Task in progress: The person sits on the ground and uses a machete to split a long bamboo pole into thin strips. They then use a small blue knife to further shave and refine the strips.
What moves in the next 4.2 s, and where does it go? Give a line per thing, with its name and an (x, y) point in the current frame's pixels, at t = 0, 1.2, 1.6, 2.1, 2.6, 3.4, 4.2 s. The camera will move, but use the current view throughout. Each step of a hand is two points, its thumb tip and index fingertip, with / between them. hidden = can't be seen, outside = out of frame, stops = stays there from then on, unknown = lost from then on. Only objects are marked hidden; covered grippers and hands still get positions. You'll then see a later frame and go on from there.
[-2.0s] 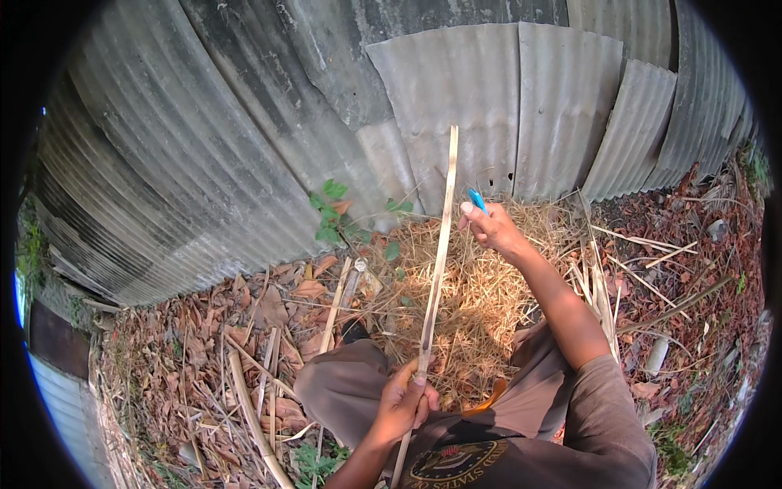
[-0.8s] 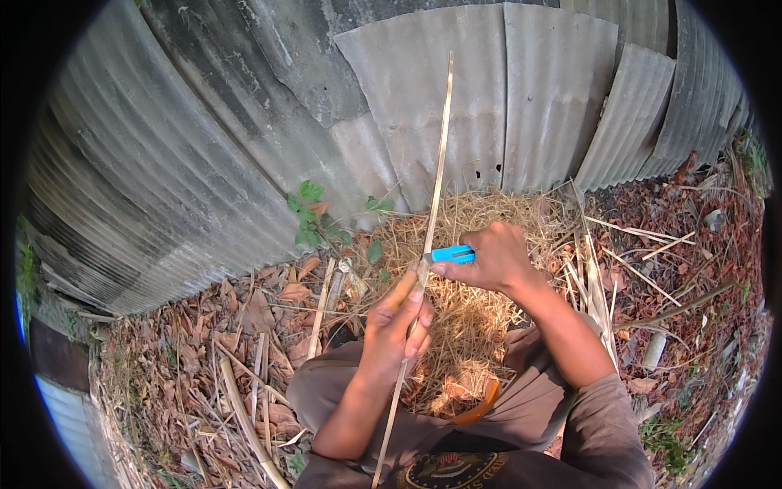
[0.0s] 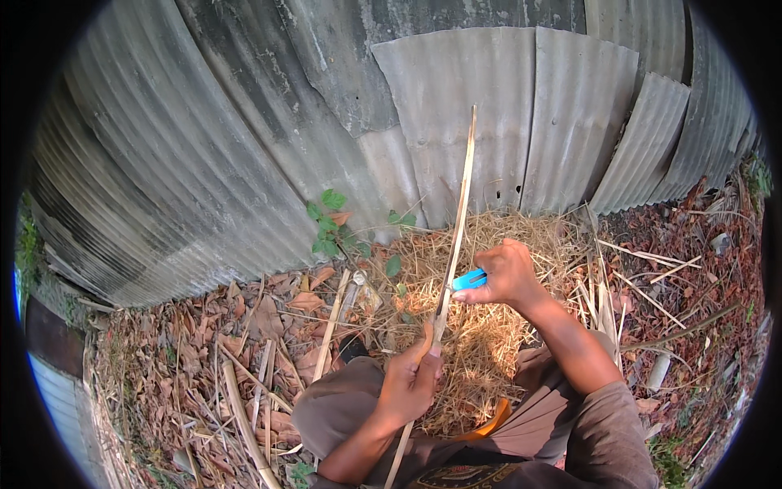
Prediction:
long thin bamboo strip: (445, 303) (445, 318) (445, 320) (434, 353) (438, 335) (457, 392) (438, 334)
small blue knife: (469, 280) (464, 310) (464, 300) (459, 312) (459, 310) (558, 205) (457, 322)
left hand: (436, 353)/(446, 338) (438, 382)/(432, 347) (440, 387)/(429, 352) (423, 431)/(424, 404) (434, 405)/(434, 382) outside/(421, 474) (435, 397)/(435, 375)
right hand: (457, 290)/(495, 272) (450, 338)/(486, 309) (452, 324)/(487, 293) (448, 330)/(483, 313) (449, 336)/(480, 304) (542, 195)/(560, 227) (445, 344)/(482, 318)

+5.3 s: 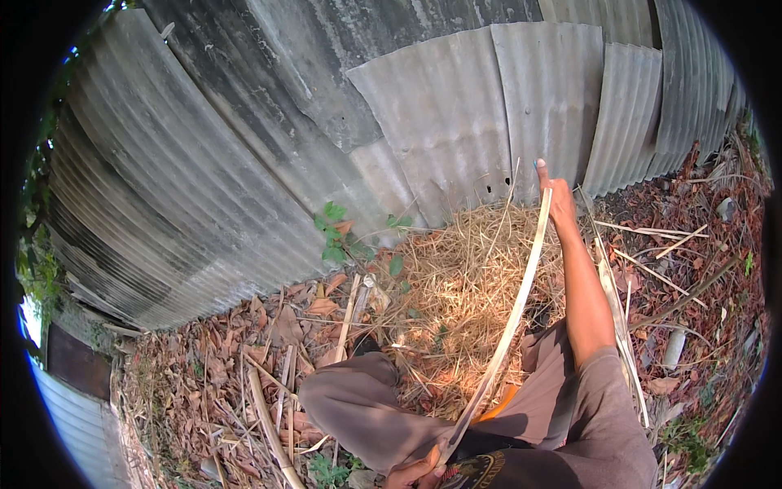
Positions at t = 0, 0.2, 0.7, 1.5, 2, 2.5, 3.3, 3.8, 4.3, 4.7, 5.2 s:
long thin bamboo strip: (502, 348) (408, 342) (409, 312) (427, 319) (458, 340) (398, 339) (435, 326) (452, 327) (459, 347) (394, 348) (409, 322)
small blue knife: (484, 219) (492, 205) (435, 311) (453, 268) (505, 201) (440, 298) (468, 254) (491, 230) (508, 200) (489, 228) (435, 324)
left hand: (432, 463)/(439, 448) (409, 426)/(397, 397) (411, 367)/(405, 341) (426, 379)/(432, 381) (429, 450)/(434, 450) (399, 401)/(387, 375) (424, 407)/(427, 382) (432, 431)/(437, 411) (433, 462)/(434, 475) (394, 423)/(385, 399) (409, 373)/(405, 350)
right hand: (528, 164)/(538, 201) (480, 204)/(506, 231) (425, 334)/(459, 304) (440, 282)/(473, 266) (491, 197)/(517, 217) (428, 311)/(467, 298) (448, 275)/(486, 269) (470, 244)/(503, 237) (497, 196)/(524, 210) (472, 232)/(509, 247) (425, 343)/(457, 322)

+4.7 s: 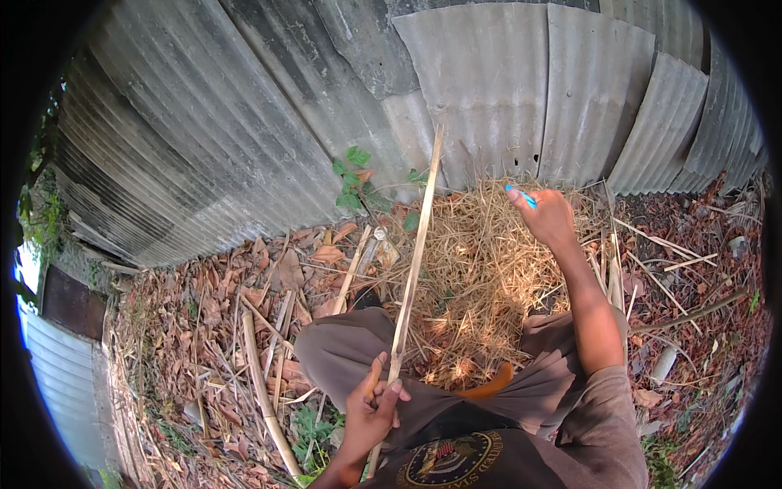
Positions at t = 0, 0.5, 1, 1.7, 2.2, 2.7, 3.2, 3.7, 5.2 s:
long thin bamboo strip: (407, 303) (429, 277) (435, 284) (456, 294) (504, 312) (439, 278) (437, 288) (431, 292) (430, 288)
small blue knife: (522, 196) (454, 284) (461, 267) (497, 217) (571, 164) (464, 274) (462, 266) (458, 278) (457, 280)
left hand: (396, 384)/(388, 357) (420, 332)/(419, 306) (426, 333)/(435, 319) (441, 367)/(447, 380) (427, 431)/(430, 444) (427, 338)/(428, 310) (433, 342)/(443, 342) (424, 350)/(433, 351) (420, 348)/(426, 328)
right hand: (505, 196)/(537, 219) (441, 303)/(476, 286) (448, 285)/(484, 269) (486, 222)/(518, 223) (560, 151)/(576, 185) (451, 292)/(492, 277) (455, 271)/(492, 256) (446, 295)/(482, 278) (445, 299)/(482, 286)

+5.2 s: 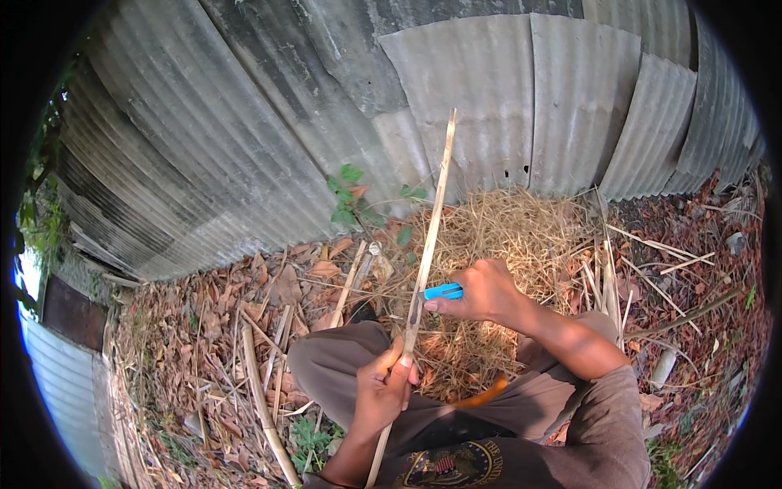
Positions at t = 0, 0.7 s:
left hand: (408, 357)/(414, 338) (410, 367)/(416, 383)
right hand: (431, 311)/(469, 297) (431, 294)/(467, 280)

